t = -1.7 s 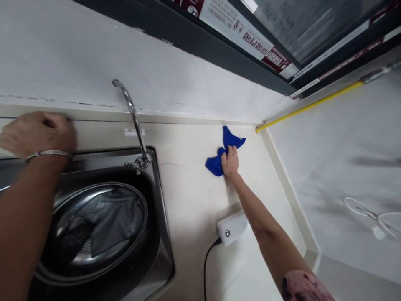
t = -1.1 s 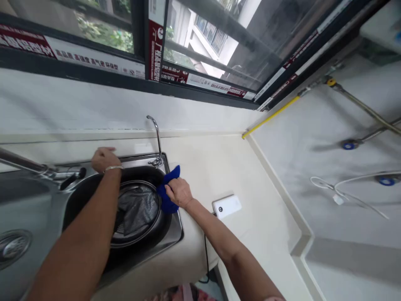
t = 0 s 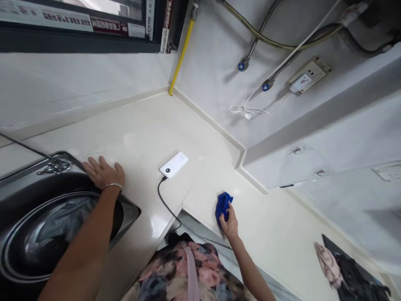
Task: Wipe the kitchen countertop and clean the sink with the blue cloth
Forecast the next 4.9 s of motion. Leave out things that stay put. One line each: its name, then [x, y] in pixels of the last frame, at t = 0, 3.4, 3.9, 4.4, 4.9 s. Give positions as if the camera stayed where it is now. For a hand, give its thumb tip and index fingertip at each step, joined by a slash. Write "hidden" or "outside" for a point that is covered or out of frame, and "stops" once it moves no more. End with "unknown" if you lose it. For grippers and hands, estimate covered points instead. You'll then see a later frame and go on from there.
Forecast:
blue cloth: [223, 208] [235, 148] [217, 137] [167, 123] [184, 135]
right hand: [224, 213]/[227, 204] [234, 152]/[238, 149] [216, 140]/[218, 135] [168, 128]/[166, 120] [189, 142]/[184, 134]

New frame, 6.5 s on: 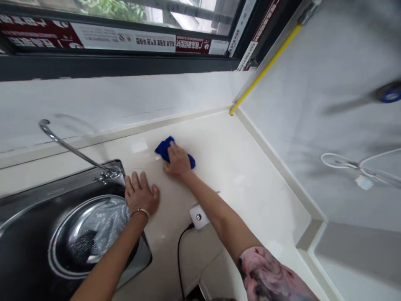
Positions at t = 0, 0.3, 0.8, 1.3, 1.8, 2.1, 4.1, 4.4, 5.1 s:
blue cloth: [170, 151] [163, 175] [233, 153] [142, 143] [124, 164] [127, 201] [124, 276] [117, 238] hidden
left hand: [153, 185]/[141, 173] [152, 186]/[140, 174] [153, 187]/[141, 174] [155, 189]/[143, 175] [153, 200]/[135, 193] [156, 210]/[146, 202] [122, 252]/[131, 240] [88, 234]/[111, 218] unknown
right hand: [165, 164]/[169, 148] [168, 167]/[166, 162] [230, 157]/[232, 152] [141, 154]/[143, 142] [132, 180]/[127, 168] [140, 213]/[131, 203] outside/[122, 271] [229, 270]/[226, 253] [237, 236]/[241, 222]

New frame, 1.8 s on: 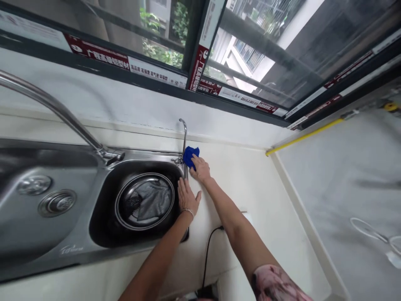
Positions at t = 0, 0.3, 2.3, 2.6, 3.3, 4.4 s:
blue cloth: [191, 156] [185, 182] [177, 230] [169, 204] hidden [171, 232]
left hand: [198, 190]/[187, 179] [196, 200]/[189, 190] [178, 213]/[179, 211] [159, 190]/[168, 189] unknown
right hand: [192, 169]/[190, 159] [191, 195]/[186, 184] [181, 244]/[183, 224] [256, 270]/[252, 258] [254, 258]/[260, 248] [254, 257]/[260, 247]

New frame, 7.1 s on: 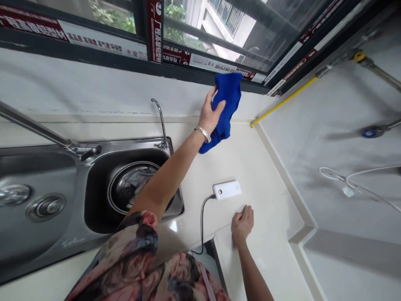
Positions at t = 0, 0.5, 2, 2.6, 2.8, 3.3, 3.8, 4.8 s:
blue cloth: [224, 109] [194, 148] [191, 148] [194, 178] [193, 177] [191, 156] [189, 150] [193, 166]
left hand: [221, 103]/[215, 88] [182, 144]/[175, 140] [181, 147]/[175, 139] [185, 186]/[183, 174] [185, 181]/[183, 171] [180, 154]/[180, 146] [179, 147]/[175, 138] [189, 165]/[186, 153]

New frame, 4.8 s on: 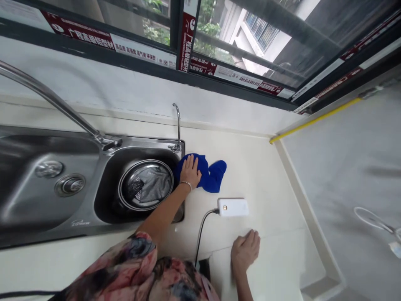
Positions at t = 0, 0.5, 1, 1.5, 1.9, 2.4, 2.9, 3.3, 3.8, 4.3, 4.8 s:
blue cloth: [203, 173] [204, 158] [205, 182] [201, 208] [202, 200] [201, 171] [203, 166] [204, 181] [204, 189] [205, 167] [207, 159]
left hand: [199, 171]/[198, 158] [197, 152]/[192, 141] [193, 185]/[193, 173] [192, 218]/[191, 200] [195, 200]/[189, 185] [194, 162]/[192, 152] [193, 155]/[191, 147] [194, 179]/[191, 167] [195, 185]/[191, 173] [195, 155]/[193, 146] [194, 147]/[186, 140]

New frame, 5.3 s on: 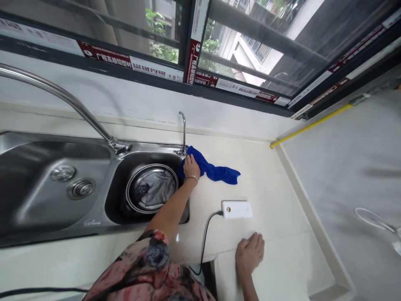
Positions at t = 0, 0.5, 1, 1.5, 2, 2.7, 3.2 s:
blue cloth: [207, 170] [207, 167] [207, 166] [207, 179] [204, 201] [205, 186] [204, 173]
left hand: [194, 163]/[191, 155] [195, 156]/[193, 148] [195, 157]/[194, 149] [195, 178]/[196, 168] [192, 208]/[196, 197] [191, 175]/[193, 168] [196, 159]/[196, 151]

